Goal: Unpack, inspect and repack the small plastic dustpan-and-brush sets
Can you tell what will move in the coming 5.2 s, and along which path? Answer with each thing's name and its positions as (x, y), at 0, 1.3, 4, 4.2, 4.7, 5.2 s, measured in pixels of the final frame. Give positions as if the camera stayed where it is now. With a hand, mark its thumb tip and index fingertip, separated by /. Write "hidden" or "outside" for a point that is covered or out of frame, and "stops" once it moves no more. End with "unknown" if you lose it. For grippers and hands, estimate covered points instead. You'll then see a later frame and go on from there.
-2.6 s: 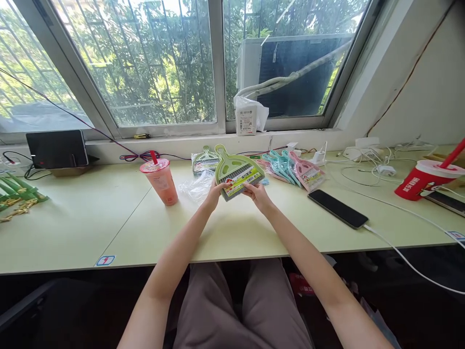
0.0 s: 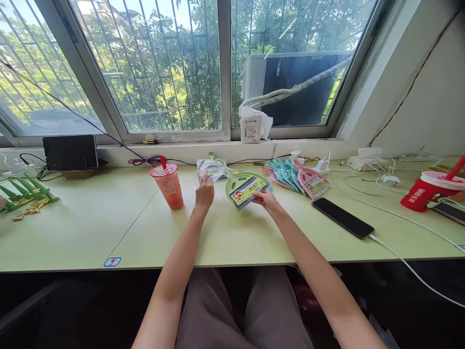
green dustpan-and-brush set: (246, 187) (248, 177) (235, 185) (241, 181) (249, 175) (245, 180)
clear plastic bag: (211, 171) (249, 172) (236, 177) (243, 174) (250, 171) (247, 175)
left hand: (210, 184)/(214, 179) (238, 187)/(239, 186) (214, 177)/(228, 179) (219, 177)/(228, 180) (234, 183)/(240, 182) (242, 191)/(242, 186)
right hand: (250, 193)/(252, 190) (251, 188)/(254, 187) (243, 195)/(241, 191) (248, 190)/(249, 189) stops

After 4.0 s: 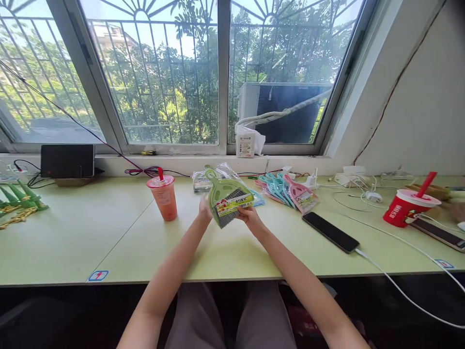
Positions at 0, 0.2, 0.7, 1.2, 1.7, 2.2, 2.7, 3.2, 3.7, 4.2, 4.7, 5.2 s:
green dustpan-and-brush set: (230, 197) (236, 194) (244, 188) (239, 193) (239, 192) (241, 192) (248, 187) (244, 190) (241, 193) (243, 197) (242, 193) (241, 198)
clear plastic bag: (231, 189) (237, 187) (244, 184) (241, 188) (240, 189) (243, 190) (249, 185) (245, 189) (242, 192) (243, 197) (243, 193) (242, 198)
left hand: (210, 189)/(223, 191) (214, 188)/(223, 192) (228, 195)/(235, 195) (236, 203)/(236, 198) (235, 201)/(235, 196) (238, 203)/(234, 194) (238, 200)/(236, 194) (243, 205)/(238, 198) (240, 203)/(238, 198) (239, 208)/(240, 208) (239, 206)/(243, 205) (239, 206)/(230, 200)
right hand: (237, 207)/(236, 203) (242, 203)/(243, 201) (247, 201)/(249, 200) (244, 203)/(246, 201) (243, 203)/(246, 200) (247, 200)/(251, 197) (253, 198)/(258, 195) (250, 199)/(254, 196) (246, 201)/(252, 193) (245, 204)/(253, 199) stops

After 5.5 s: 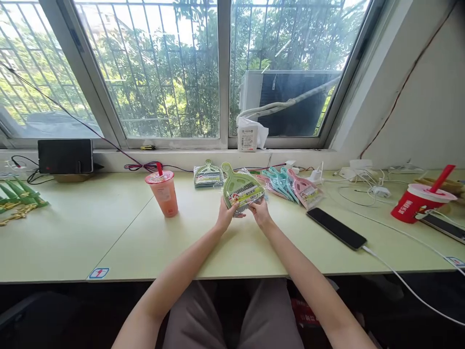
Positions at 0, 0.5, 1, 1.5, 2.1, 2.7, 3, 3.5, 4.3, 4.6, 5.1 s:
green dustpan-and-brush set: (241, 189) (243, 190) (242, 189) (240, 191) (228, 187) (232, 203) (229, 200) (234, 198) (243, 193) (240, 195) (259, 169)
clear plastic bag: (242, 189) (244, 190) (242, 189) (241, 191) (228, 187) (232, 203) (229, 200) (234, 198) (243, 193) (240, 195) (259, 169)
left hand: (241, 202)/(231, 195) (242, 204)/(231, 197) (242, 204)/(231, 196) (236, 202)/(230, 195) (219, 197)/(217, 194) unknown
right hand: (247, 200)/(255, 194) (246, 201)/(253, 195) (249, 202)/(252, 195) (249, 198)/(253, 196) (261, 194)/(256, 183) (243, 213)/(241, 199) (241, 208)/(242, 206) (245, 203)/(245, 197) (252, 201)/(256, 196) (248, 201)/(253, 197) (270, 176)/(273, 171)

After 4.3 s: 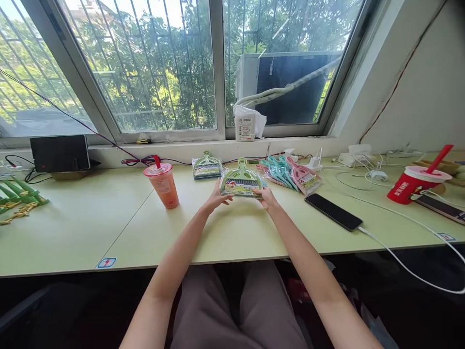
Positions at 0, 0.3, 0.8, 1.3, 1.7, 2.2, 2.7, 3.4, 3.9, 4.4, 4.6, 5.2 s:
green dustpan-and-brush set: (242, 181) (238, 183) (257, 155) (249, 178) (241, 178) (254, 171) stops
clear plastic bag: (242, 181) (238, 183) (257, 155) (249, 178) (241, 178) (254, 171) stops
green dustpan: (207, 167) (207, 167) (207, 167) (207, 167) (207, 167) (207, 167) (209, 164) (216, 189) (238, 181) (227, 187) (214, 177) (235, 178)
green brush with gray bristles: (207, 168) (207, 168) (207, 168) (207, 168) (207, 168) (207, 168) (210, 166) (223, 174) (238, 182) (227, 187) (216, 177) (237, 177)
clear plastic bag: (207, 166) (207, 166) (207, 166) (207, 166) (207, 166) (207, 166) (209, 164) (217, 187) (239, 180) (227, 188) (214, 178) (235, 179)
colorful paper label card: (207, 172) (207, 172) (207, 172) (207, 172) (207, 172) (207, 172) (211, 170) (222, 180) (236, 192) (229, 194) (219, 182) (240, 187)
right hand: (251, 190)/(255, 185) (247, 189)/(251, 186) (268, 164)/(271, 159) (260, 186)/(263, 183) (256, 182)/(258, 177) (239, 193)/(232, 189) (237, 200)/(228, 197) (233, 197)/(221, 193) (244, 193)/(237, 194) (237, 201)/(234, 205) (235, 197)/(235, 199) (242, 187)/(246, 189)

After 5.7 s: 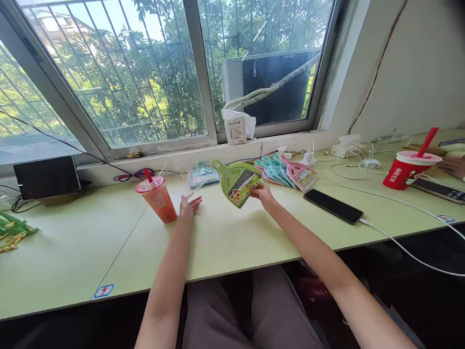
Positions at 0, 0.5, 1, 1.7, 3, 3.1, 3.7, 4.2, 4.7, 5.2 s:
green dustpan: (238, 181) (241, 181) (227, 183) (247, 182) (222, 233) (223, 221) (236, 206) (238, 209) stops
green brush with gray bristles: (240, 180) (242, 180) (228, 187) (249, 181) (285, 211) (288, 210) (235, 206) (237, 210) stops
clear plastic bag: (186, 186) (195, 193) stops
colorful paper label card: (245, 189) (247, 188) (254, 208) (259, 209) (259, 209) (259, 209) hidden hidden hidden hidden
left hand: (181, 194)/(192, 192) (199, 189)/(215, 198) (213, 187)/(216, 187) (242, 203)/(238, 189) (226, 212)/(224, 212) (221, 203)/(221, 202) (231, 198)/(229, 190) (232, 195)/(232, 194) (232, 195)/(232, 199) (234, 200)/(233, 199)
right hand: (246, 188)/(250, 186) (248, 188)/(253, 186) (249, 207)/(250, 199) (241, 187)/(242, 188) (284, 200)/(283, 198) (285, 197)/(286, 196) (237, 191)/(238, 186) (230, 195)/(232, 189) stops

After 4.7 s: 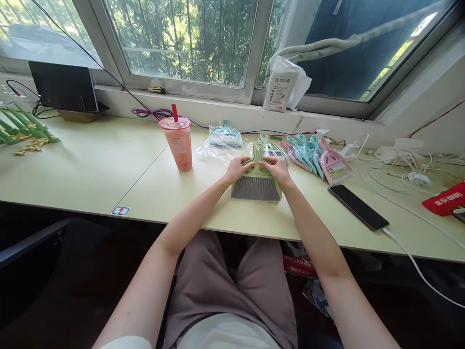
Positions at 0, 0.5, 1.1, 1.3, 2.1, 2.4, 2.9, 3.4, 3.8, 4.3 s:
green dustpan: (257, 179) (256, 182) (255, 158) (253, 158) (250, 158) (249, 157) (248, 160) (253, 163) (257, 165) (258, 165)
green brush with gray bristles: (256, 179) (255, 181) (256, 162) (254, 161) (251, 160) (249, 160) (248, 163) (253, 164) (257, 165) (258, 165)
colorful paper label card: hidden hidden (275, 184) (276, 182) (276, 187) (275, 185) (263, 193) (260, 171) (263, 174) (266, 175)
left hand: (258, 164)/(254, 168) (258, 169)/(256, 168) (251, 162)/(248, 153) (248, 160)/(244, 151) (244, 160)/(239, 154) stops
right hand: (256, 163)/(259, 160) (258, 161)/(260, 160) (272, 186)/(273, 178) (274, 177)/(277, 176) (271, 184)/(270, 182) (265, 179)/(262, 172) (263, 176)/(260, 178) (271, 162)/(266, 160) (270, 159)/(266, 162) (273, 159)/(271, 160)

